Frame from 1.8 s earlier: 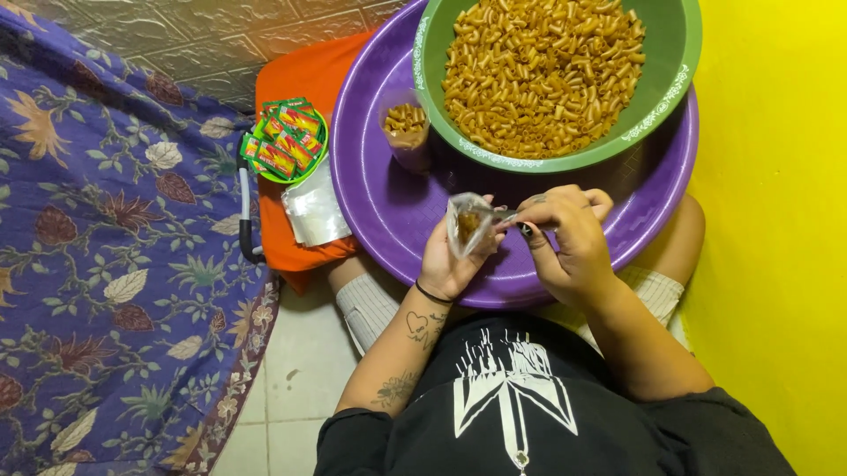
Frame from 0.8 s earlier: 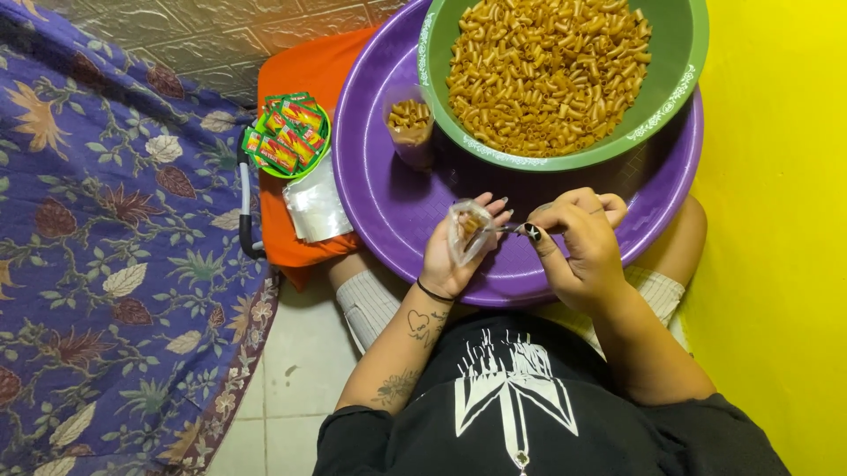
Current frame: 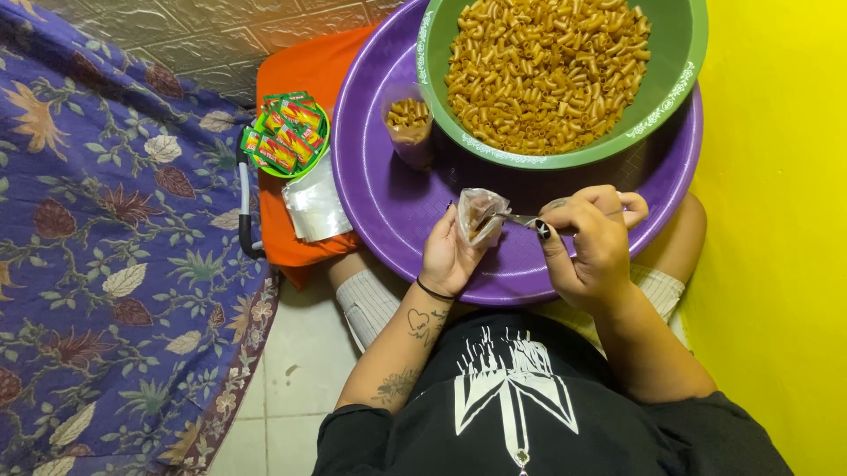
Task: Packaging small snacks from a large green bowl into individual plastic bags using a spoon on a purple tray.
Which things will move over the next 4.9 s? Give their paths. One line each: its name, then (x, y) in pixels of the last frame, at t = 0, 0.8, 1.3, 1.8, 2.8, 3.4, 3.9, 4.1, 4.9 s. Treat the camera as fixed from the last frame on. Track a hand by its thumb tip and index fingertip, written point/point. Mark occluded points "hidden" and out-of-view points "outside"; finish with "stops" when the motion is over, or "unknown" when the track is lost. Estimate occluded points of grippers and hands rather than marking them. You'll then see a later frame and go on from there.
metal spoon: (525, 219) (517, 227) (515, 227) (515, 231) (579, 115) (583, 125) (545, 186) (525, 235) (523, 231)
right hand: (536, 221)/(536, 223) (521, 231)/(519, 234) (521, 232)/(521, 235) (526, 234)/(524, 237) (610, 106)/(601, 103) (640, 105)/(633, 105) (586, 200)/(571, 193) (541, 245)/(531, 245) (537, 244)/(533, 239)

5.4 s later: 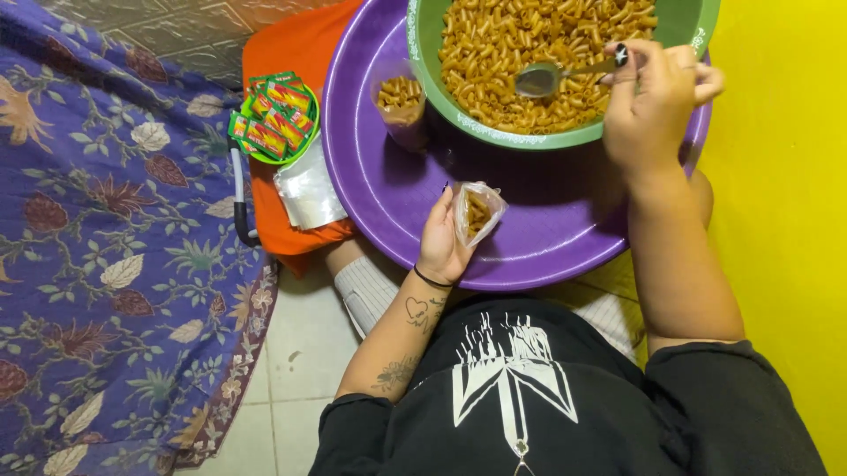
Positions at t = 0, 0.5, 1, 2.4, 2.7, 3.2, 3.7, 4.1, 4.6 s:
metal spoon: (586, 70) (572, 108) (535, 199) (500, 214) (496, 219) (504, 232) (612, 67) (587, 92) (558, 152)
left hand: (446, 192)/(483, 184) (441, 192)/(479, 184) (440, 191)/(475, 183) (429, 188)/(467, 183) (427, 185)/(473, 177) (423, 188)/(474, 179) (439, 190)/(475, 189) stops
right hand: (622, 51)/(611, 44) (639, 77)/(626, 77) (563, 209)/(552, 203) (504, 225)/(499, 222) (505, 229)/(500, 226) (515, 239)/(513, 240) (645, 39)/(636, 45) (634, 54)/(618, 60) (613, 127)/(603, 130)

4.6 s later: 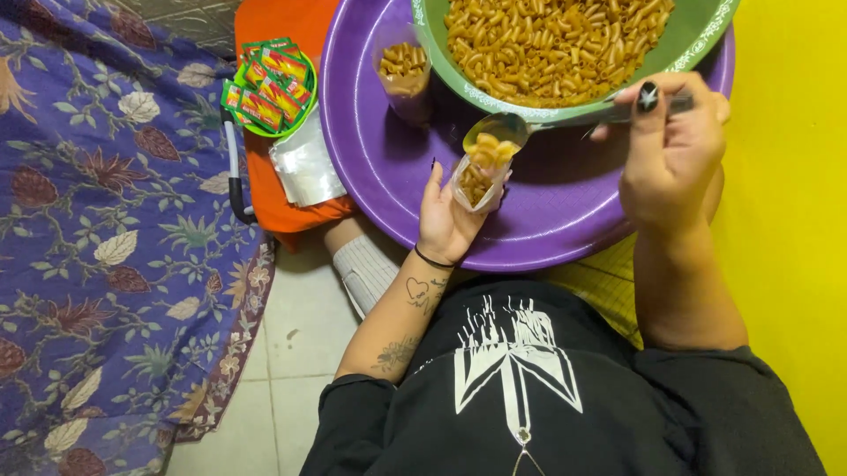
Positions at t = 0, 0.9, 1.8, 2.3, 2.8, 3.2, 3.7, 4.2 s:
small clear plastic snack bag: (479, 182) (473, 175) (485, 188) (473, 177) (469, 179) (466, 177) (457, 171) (462, 176)
metal spoon: (577, 119) (530, 188) (523, 187) (499, 202) (493, 210) (502, 196) (496, 194) (507, 179)
left hand: (438, 164)/(485, 152) (425, 163)/(471, 158) (473, 181)/(457, 148) (466, 223)/(461, 141) (466, 209)/(457, 140) (471, 215)/(453, 156) (447, 180)/(435, 161) (444, 183)/(456, 167)
right hand: (639, 91)/(627, 96) (545, 209)/(539, 201) (525, 192)/(526, 191) (496, 205)/(498, 202) (495, 224)/(497, 220) (511, 210)/(508, 209) (509, 206)/(507, 205) (520, 185)/(519, 185)

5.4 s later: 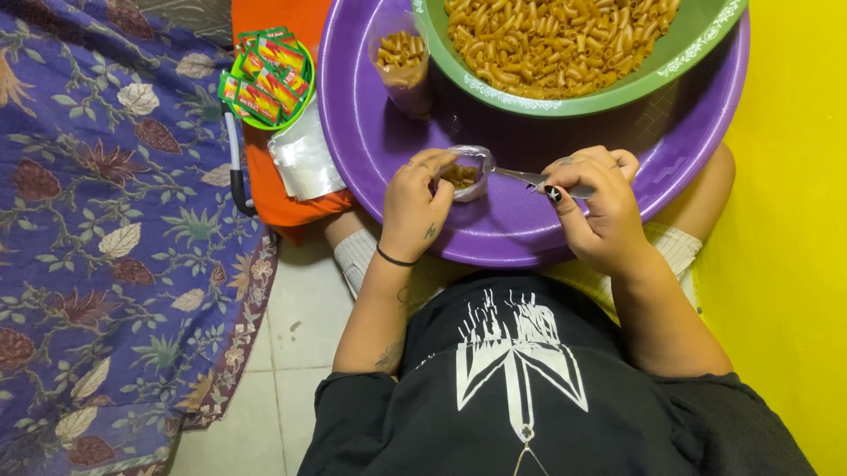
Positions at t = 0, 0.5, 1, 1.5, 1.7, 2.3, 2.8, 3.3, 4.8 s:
metal spoon: (524, 177) (562, 149) (625, 62) (610, 78) stops
left hand: (441, 184)/(458, 162) (456, 182)/(464, 165) (471, 191)/(461, 176) (458, 189)/(474, 164) (455, 193)/(471, 168) (461, 194)/(469, 171) (459, 192)/(477, 167) (452, 184)/(441, 174) (455, 180)/(472, 156)
right hand: (547, 183)/(544, 188) (606, 142)/(595, 156) (653, 53)/(656, 64) (478, 180)/(503, 129) (499, 170)/(498, 166) (486, 180)/(501, 161) (487, 176)/(489, 166) (503, 181)/(482, 165) (520, 187)/(505, 171)

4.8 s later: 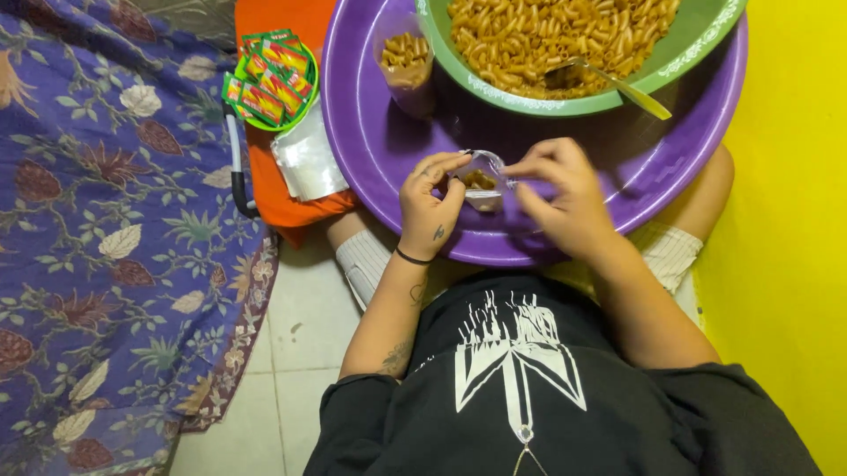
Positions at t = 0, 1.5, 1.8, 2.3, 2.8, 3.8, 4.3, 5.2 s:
metal spoon: (610, 82) (583, 115) (561, 154) (521, 181) (516, 177) (588, 131) (609, 60) outside
right hand: (521, 188)/(506, 173) (646, 94)/(639, 94) (613, 164)/(603, 156) (532, 187)/(532, 189) (533, 183)/(528, 190) (640, 146)/(622, 140) (653, 43)/(633, 41) (710, 12)/outside

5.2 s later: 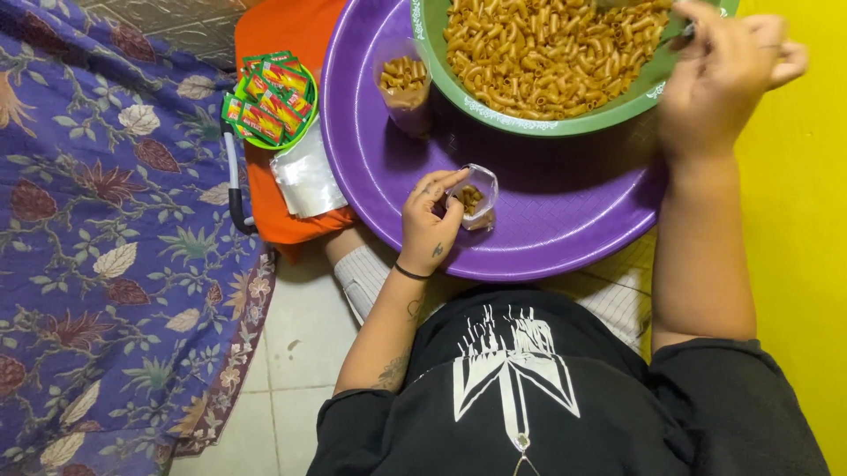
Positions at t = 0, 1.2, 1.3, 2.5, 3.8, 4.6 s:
metal spoon: (655, 7) hidden hidden (575, 108) (618, 76) (538, 157)
right hand: (693, 31)/(673, 2) outside outside (643, 82)/(625, 84) (673, 56)/(659, 56) (581, 172)/(571, 164)

